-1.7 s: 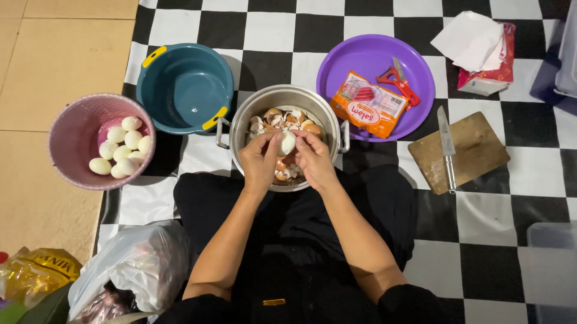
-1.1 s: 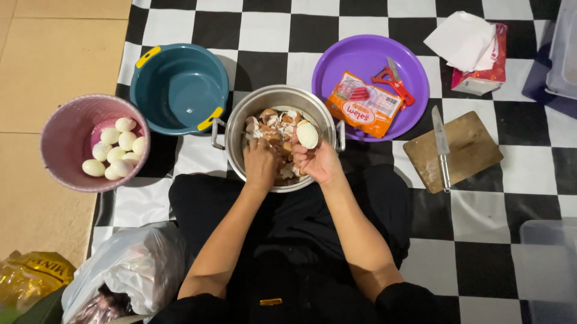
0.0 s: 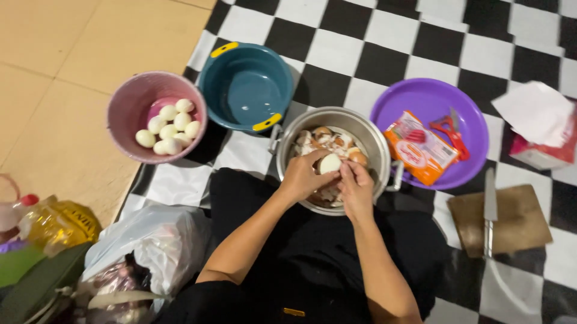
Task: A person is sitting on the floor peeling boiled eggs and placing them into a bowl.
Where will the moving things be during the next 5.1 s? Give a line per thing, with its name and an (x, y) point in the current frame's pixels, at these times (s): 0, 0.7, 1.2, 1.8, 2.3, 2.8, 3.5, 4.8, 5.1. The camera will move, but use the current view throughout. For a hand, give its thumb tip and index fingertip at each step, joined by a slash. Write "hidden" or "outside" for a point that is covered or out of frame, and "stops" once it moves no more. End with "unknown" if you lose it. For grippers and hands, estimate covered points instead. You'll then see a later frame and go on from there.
peeled white boiled egg: (330, 164) (135, 117) stops
broken boiled egg with exposed yolk: (358, 158) (358, 158) (358, 158) (352, 152) (345, 146) (331, 154) (302, 180) (314, 153) (310, 153)
brown boiled egg: hidden (325, 167) (325, 159) (325, 138) stops
left hand: (336, 177)/(331, 153) (141, 117)/(130, 115) (281, 127)/(277, 123) (290, 142)/(292, 137) (290, 142)/(294, 134) (323, 165)/(324, 151) (281, 139)/(283, 131) (319, 170)/(312, 141) (317, 169)/(309, 139)
right hand: (346, 165)/(343, 163) (342, 163)/(347, 149) (331, 181)/(329, 178) (355, 148)/(354, 145) (338, 152)/(355, 135) (321, 168)/(340, 144) (299, 194)/(299, 171) (318, 165)/(325, 148) (321, 165)/(323, 148)

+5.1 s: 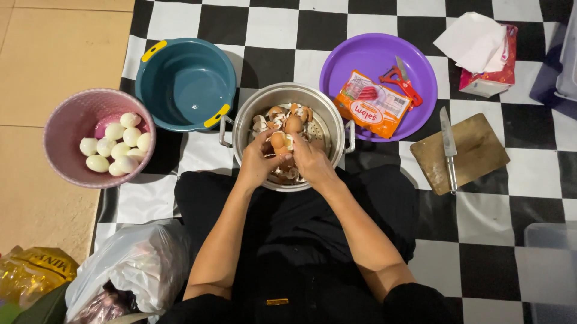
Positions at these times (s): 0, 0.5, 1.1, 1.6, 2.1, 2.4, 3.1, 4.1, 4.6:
left hand: (291, 156)/(276, 128) (289, 158)/(279, 133) (287, 161)/(282, 138) (286, 158)/(279, 134) (294, 159)/(280, 133) (292, 158)/(280, 133) (289, 161)/(277, 134) (287, 163)/(275, 125) (287, 165)/(278, 128)
right hand: (295, 151)/(293, 134) (299, 140)/(295, 131) (309, 134)/(300, 130) (297, 142)/(293, 130) (291, 150)/(290, 135) (289, 152)/(289, 136) (295, 143)/(291, 139) (283, 152)/(282, 136) (287, 151)/(285, 136)

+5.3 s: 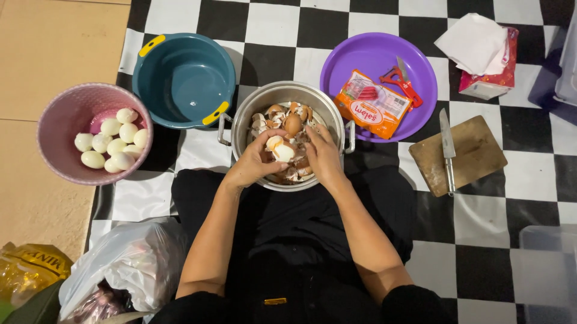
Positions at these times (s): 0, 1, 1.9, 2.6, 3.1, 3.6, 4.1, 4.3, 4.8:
broken boiled egg with exposed yolk: (280, 149) (276, 145) (278, 147) (279, 143) (278, 146) (277, 151) (275, 152) (272, 147) (267, 133)
left hand: (288, 168)/(286, 131) (286, 162)/(276, 123) (290, 167)/(282, 124) (297, 158)/(286, 126) (292, 158)/(286, 133) (281, 166)/(282, 137) (280, 166)/(278, 135) (276, 147)/(271, 134) (256, 122)/(276, 117)
right hand: (307, 143)/(306, 126) (287, 152)/(284, 136) (302, 142)/(302, 130) (291, 151)/(290, 135) (296, 147)/(293, 133) (300, 144)/(295, 136) (305, 143)/(302, 129) (302, 142)/(301, 128) (300, 148)/(300, 128)

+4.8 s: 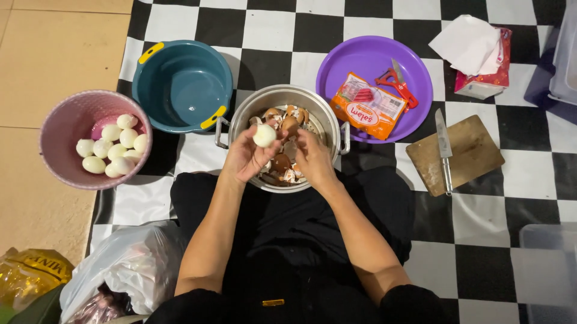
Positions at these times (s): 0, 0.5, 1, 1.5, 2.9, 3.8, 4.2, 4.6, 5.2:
broken boiled egg with exposed yolk: (265, 136) (278, 150) (279, 148) (281, 149) (275, 151) (259, 145) (192, 130) hidden hidden
left hand: (254, 126)/(273, 120) (287, 157)/(283, 132) (286, 151)/(286, 135) (289, 154)/(289, 137) (283, 157)/(284, 139) (248, 128)/(271, 124) (190, 115)/(194, 110) (102, 117)/(96, 116) (111, 101)/(96, 106)
right hand: (298, 150)/(298, 131) (289, 149)/(285, 140) (289, 151)/(287, 140) (295, 148)/(291, 142) (290, 150)/(287, 140) (303, 143)/(305, 130) (315, 148)/(314, 136) (316, 155)/(315, 143) (307, 157)/(308, 147)

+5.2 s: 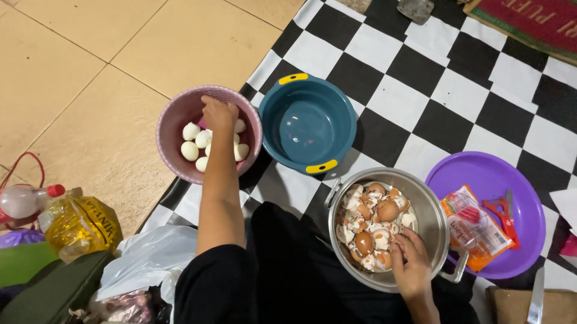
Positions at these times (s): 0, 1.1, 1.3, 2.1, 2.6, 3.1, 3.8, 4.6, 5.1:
brown boiled egg: (388, 210) (388, 210) (387, 199) (383, 220) (400, 233) (373, 248) (383, 234) (392, 235) (383, 232)
left hand: (228, 105)/(214, 103) (360, 200)/(365, 193) (357, 203)/(365, 193) (387, 237)/(385, 201) (366, 217)/(377, 204) (359, 208)/(366, 198) (388, 254)/(384, 215) (388, 250)/(387, 213) (377, 249)/(379, 213)
right hand: (393, 249)/(397, 238) (389, 229)/(383, 225) (385, 202)/(387, 189) (392, 207)/(387, 201) (379, 234)/(400, 214) (353, 251)/(372, 235) (387, 228)/(380, 219) (389, 237)/(393, 221) (378, 236)/(388, 216)

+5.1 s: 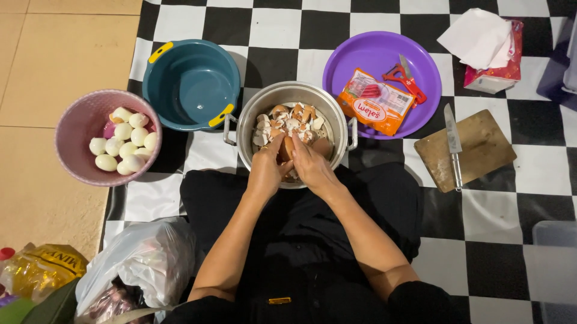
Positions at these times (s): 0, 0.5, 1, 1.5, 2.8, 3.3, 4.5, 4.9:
right hand: (292, 154)/(292, 133) (295, 154)/(293, 136) (306, 143)/(303, 141) (289, 155)/(290, 136) (292, 156)/(289, 135) (301, 144)/(297, 140) (298, 147)/(294, 132) (291, 154)/(288, 134)

